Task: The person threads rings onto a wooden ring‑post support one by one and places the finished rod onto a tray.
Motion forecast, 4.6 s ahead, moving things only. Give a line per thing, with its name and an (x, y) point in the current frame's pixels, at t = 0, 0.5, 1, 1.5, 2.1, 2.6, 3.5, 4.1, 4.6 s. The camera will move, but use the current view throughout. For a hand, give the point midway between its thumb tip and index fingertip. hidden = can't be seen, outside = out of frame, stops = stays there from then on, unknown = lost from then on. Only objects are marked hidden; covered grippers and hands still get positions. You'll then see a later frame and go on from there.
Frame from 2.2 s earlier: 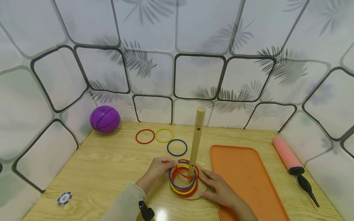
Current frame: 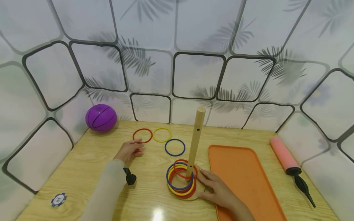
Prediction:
red plastic ring: (143, 136) (143, 137) (142, 142) (139, 144) (134, 143) (138, 143) (154, 133) (167, 119) (182, 114)
left hand: (143, 141) (142, 145) (140, 151) (140, 153) (137, 150) (136, 140) (142, 125) (150, 112) (163, 106)

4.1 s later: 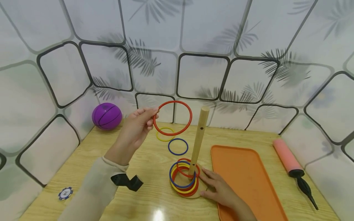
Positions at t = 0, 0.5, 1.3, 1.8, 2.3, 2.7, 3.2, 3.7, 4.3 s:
red plastic ring: (173, 118) (187, 112) (195, 138) (191, 160) (185, 170) (184, 174) (184, 177) (188, 182) (188, 182)
left hand: (156, 110) (168, 105) (180, 129) (179, 149) (176, 160) (175, 164) (173, 165) (170, 161) (170, 154)

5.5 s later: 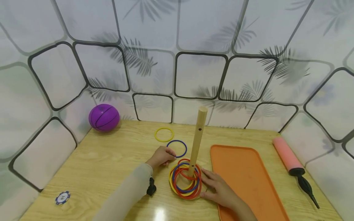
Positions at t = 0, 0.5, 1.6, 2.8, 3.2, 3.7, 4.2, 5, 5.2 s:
blue plastic ring: (176, 149) (176, 150) (171, 152) (162, 114) (173, 103) (186, 112) (193, 126) (189, 160) (189, 167)
left hand: (176, 157) (175, 159) (167, 146) (147, 107) (154, 98) (166, 106) (175, 118) (176, 151) (178, 159)

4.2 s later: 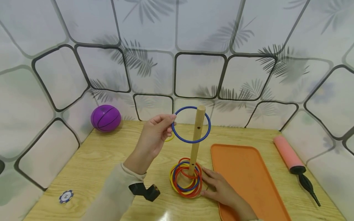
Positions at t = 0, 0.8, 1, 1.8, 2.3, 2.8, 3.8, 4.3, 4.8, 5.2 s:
blue plastic ring: (191, 125) (188, 158) (189, 165) (185, 172) (183, 174) stops
left hand: (174, 117) (176, 149) (178, 158) (174, 164) (171, 165) (165, 152) (163, 141) (162, 139) (165, 141) (165, 142)

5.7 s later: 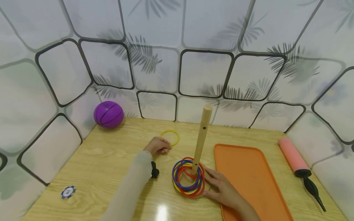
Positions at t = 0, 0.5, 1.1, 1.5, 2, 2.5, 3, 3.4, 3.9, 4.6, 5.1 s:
yellow plastic ring: (170, 138) (170, 139) (167, 138) (170, 139) (171, 123) (170, 106) (184, 96) (199, 112) (197, 140) (193, 166) (188, 172)
left hand: (171, 146) (171, 147) (168, 139) (166, 132) (161, 115) (155, 102) (162, 91) (178, 106) (179, 135) (178, 160) (176, 164)

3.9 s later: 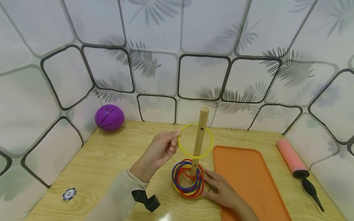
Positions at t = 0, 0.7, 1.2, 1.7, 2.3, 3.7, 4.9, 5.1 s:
blue plastic ring: (185, 176) (185, 176) (185, 176) (185, 176) (185, 176) (187, 179) (177, 168) (176, 167)
yellow plastic ring: (195, 141) (191, 167) (187, 173) (186, 174) (186, 179) (187, 180) (176, 169) (175, 168)
wooden ring post with round base: (198, 146) (198, 146) (198, 146) (198, 146) (198, 146) (198, 147) (182, 132) (181, 131)
orange plastic tray: (248, 184) (248, 184) (248, 184) (248, 184) (248, 184) (248, 184) (245, 184) (235, 185)
left hand: (177, 135) (178, 160) (175, 165) (174, 166) (170, 164) (200, 157) (186, 143) (185, 143)
right hand: (201, 183) (201, 183) (201, 183) (201, 183) (201, 184) (266, 176) (271, 182) (260, 181)

